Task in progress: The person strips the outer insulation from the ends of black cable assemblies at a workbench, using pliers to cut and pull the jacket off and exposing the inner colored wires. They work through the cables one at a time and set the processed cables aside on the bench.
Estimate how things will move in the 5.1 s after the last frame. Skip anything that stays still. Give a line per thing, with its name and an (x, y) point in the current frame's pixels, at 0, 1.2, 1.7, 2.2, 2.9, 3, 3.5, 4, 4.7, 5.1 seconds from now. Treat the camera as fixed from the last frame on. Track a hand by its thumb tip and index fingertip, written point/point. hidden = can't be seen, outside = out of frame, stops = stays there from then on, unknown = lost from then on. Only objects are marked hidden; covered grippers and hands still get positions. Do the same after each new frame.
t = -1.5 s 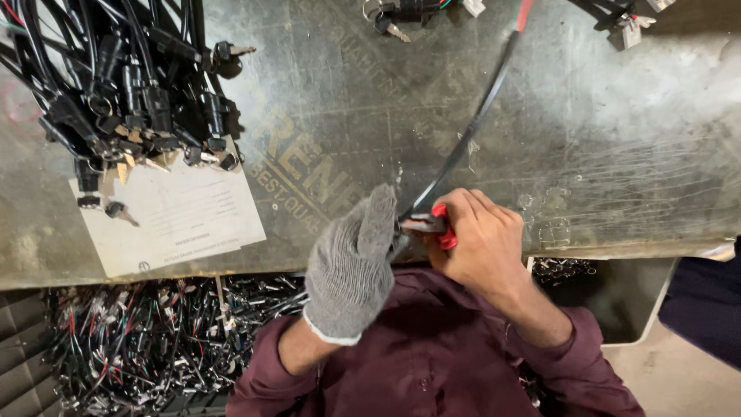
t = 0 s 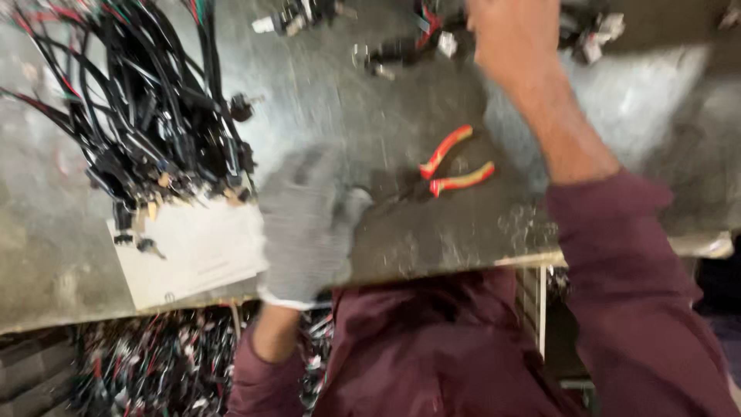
black key-switch cable: (446, 29) (382, 246) (343, 236) (499, 320) (381, 217) (353, 229) (324, 219) (348, 170) (356, 205) (334, 144)
left hand: (353, 202)/(336, 154) (390, 225)/(403, 210) (361, 257)/(374, 246) (484, 349)/(504, 332) (390, 223)/(380, 206) (406, 238)/(396, 213) (408, 248)/(398, 217) (416, 233)/(368, 187) (412, 255)/(415, 241) (357, 203)/(372, 181)
right hand: (478, 24)/(472, 17) (379, 273)/(381, 268) (383, 259)/(397, 254) (656, 230)/(572, 304) (429, 233)/(424, 210) (423, 233)/(424, 203) (423, 243)/(417, 215) (429, 236)/(417, 238) (422, 255)/(407, 232) (416, 224)/(431, 160)

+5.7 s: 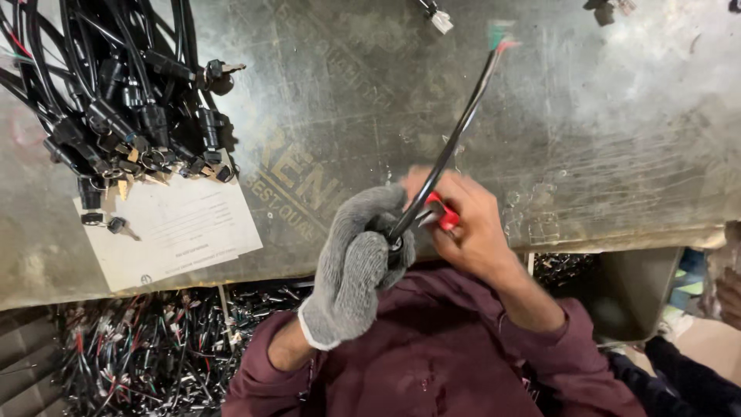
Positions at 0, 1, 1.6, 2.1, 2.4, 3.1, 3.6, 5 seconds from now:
red and yellow pliers: (440, 214) (431, 228) (426, 231) (421, 222) (450, 149) stops
black key-switch cable: (445, 158) (435, 149) (442, 151) (468, 177) hidden hidden hidden hidden
black key-switch cable: outside outside outside outside outside (442, 142) (303, 246) (388, 210)
left hand: (372, 256)/(382, 223) (378, 255)/(372, 200) (402, 267)/(382, 201) (383, 255)/(383, 194) (260, 154)/(177, 112) (411, 225)/(413, 198) (397, 213)/(408, 184) (359, 209)/(372, 189)
right hand: (417, 213)/(416, 196) (422, 236)/(434, 213) (398, 223)/(421, 212) (391, 224)/(414, 199) (467, 60)/(476, 20) (449, 154)/(460, 144) (366, 265)/(353, 255) (380, 237)/(385, 187)

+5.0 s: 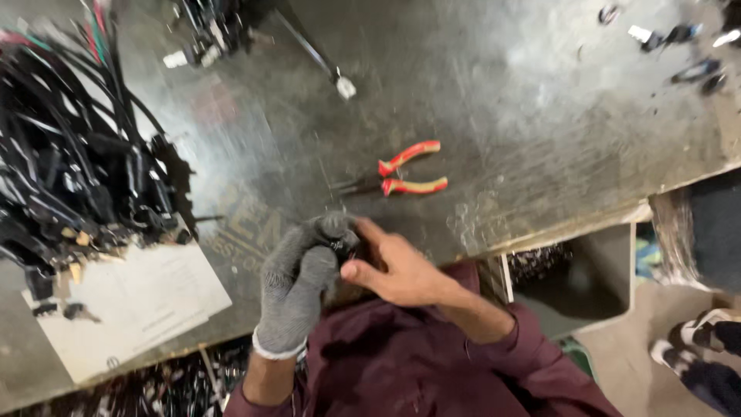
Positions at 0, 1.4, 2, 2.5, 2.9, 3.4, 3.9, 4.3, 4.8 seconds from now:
red and yellow pliers: (396, 176) (396, 176) (396, 176) (396, 176) (399, 182) (387, 228) (386, 237) (391, 237) (391, 246)
black key-switch cable: (342, 243) (281, 222) (289, 315) (295, 202) (284, 151) (398, 167) (398, 174) (403, 177) (355, 173)
left hand: (317, 247)/(326, 226) (365, 255)/(355, 235) (364, 306)/(369, 284) (347, 251)/(350, 220) (336, 243)/(341, 218) (356, 287)/(337, 249) (354, 283)/(351, 247) (352, 285)/(349, 267) (378, 279)/(343, 229)
right hand: (344, 269)/(342, 220) (380, 239)/(370, 241) (378, 304)/(369, 308) (369, 251)/(373, 222) (390, 200)/(407, 162) (391, 238)/(376, 215) (363, 244)/(378, 225) (378, 236)/(384, 222) (372, 257)/(385, 233)

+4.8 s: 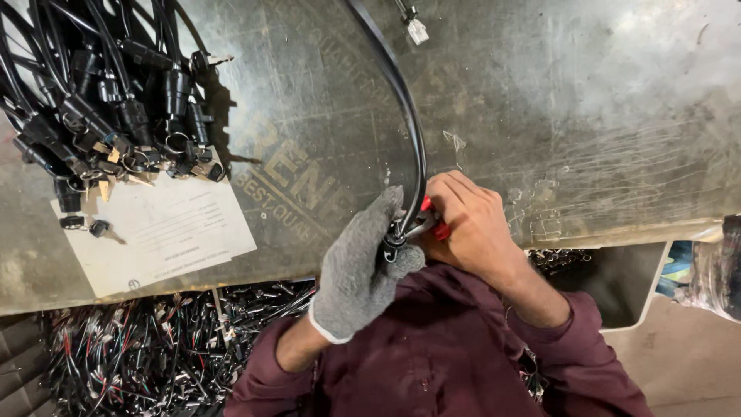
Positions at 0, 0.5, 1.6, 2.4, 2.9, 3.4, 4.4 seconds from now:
red and yellow pliers: (433, 220) (448, 229) hidden (468, 143) stops
black key-switch cable: (415, 133) (446, 137) (497, 158) hidden hidden hidden hidden
left hand: (418, 253)/(393, 195) (419, 253)/(398, 206) (411, 283)/(429, 212) (364, 105)/(348, 40) (415, 35)/outside (417, 27)/outside (407, 32)/outside
right hand: (410, 228)/(430, 205) (420, 224)/(444, 214) (403, 241)/(421, 214) unknown

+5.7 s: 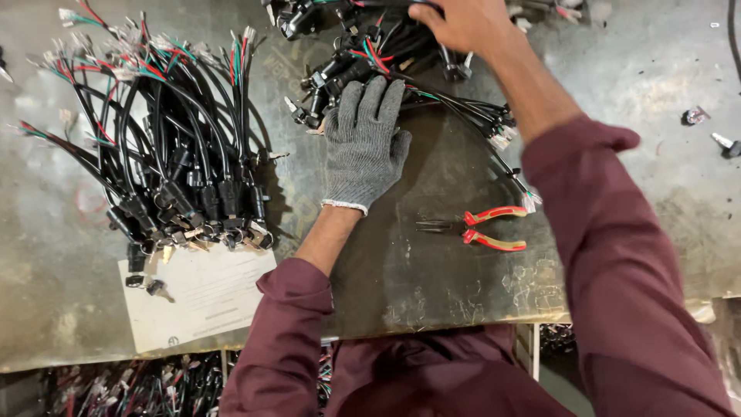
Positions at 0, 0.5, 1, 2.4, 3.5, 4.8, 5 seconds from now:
black key-switch cable: hidden hidden hidden (380, 315) (361, 261) (350, 293) (347, 281)
bunch of black key-switch cables: (399, 72) (394, 88) (409, 135) stops
left hand: (403, 135)/(397, 78) (402, 152)/(398, 102) (392, 185)/(384, 140) (379, 317)/(374, 305) (395, 277)/(395, 256) (415, 299)/(413, 273) (411, 298)/(402, 269)

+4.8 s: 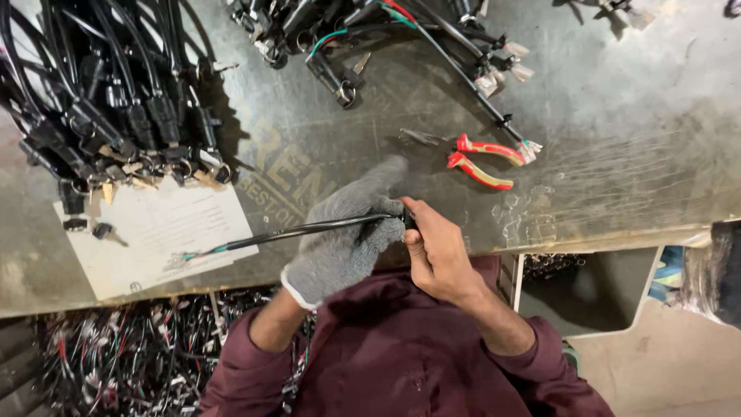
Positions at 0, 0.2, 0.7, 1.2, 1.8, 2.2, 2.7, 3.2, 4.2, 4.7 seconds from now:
red and yellow pliers: (465, 154) (465, 154) (465, 154) (465, 154) (524, 157) (426, 222) (422, 224) (436, 236) (415, 215) (412, 207)
black key-switch cable: (324, 226) (320, 213) (365, 247) (341, 141) (414, 131) (439, 135) (419, 132) (482, 163) (489, 163) (371, 217)
left hand: (396, 230)/(395, 201) (391, 228)/(382, 197) (396, 285)/(402, 257) (393, 223)/(396, 186) (408, 236)/(406, 215) (420, 274)/(393, 211) (406, 262)/(380, 200) (385, 252)/(379, 203) (398, 283)/(418, 219) (378, 243)/(354, 176)
right hand: (408, 226)/(405, 200) (402, 216)/(407, 219) (394, 264)/(403, 269) (423, 211)/(424, 195) (499, 179)/(488, 155) (413, 228)/(413, 201) (409, 231)/(415, 207) (433, 240)/(440, 217) (401, 239)/(408, 211) (394, 215)/(421, 186)

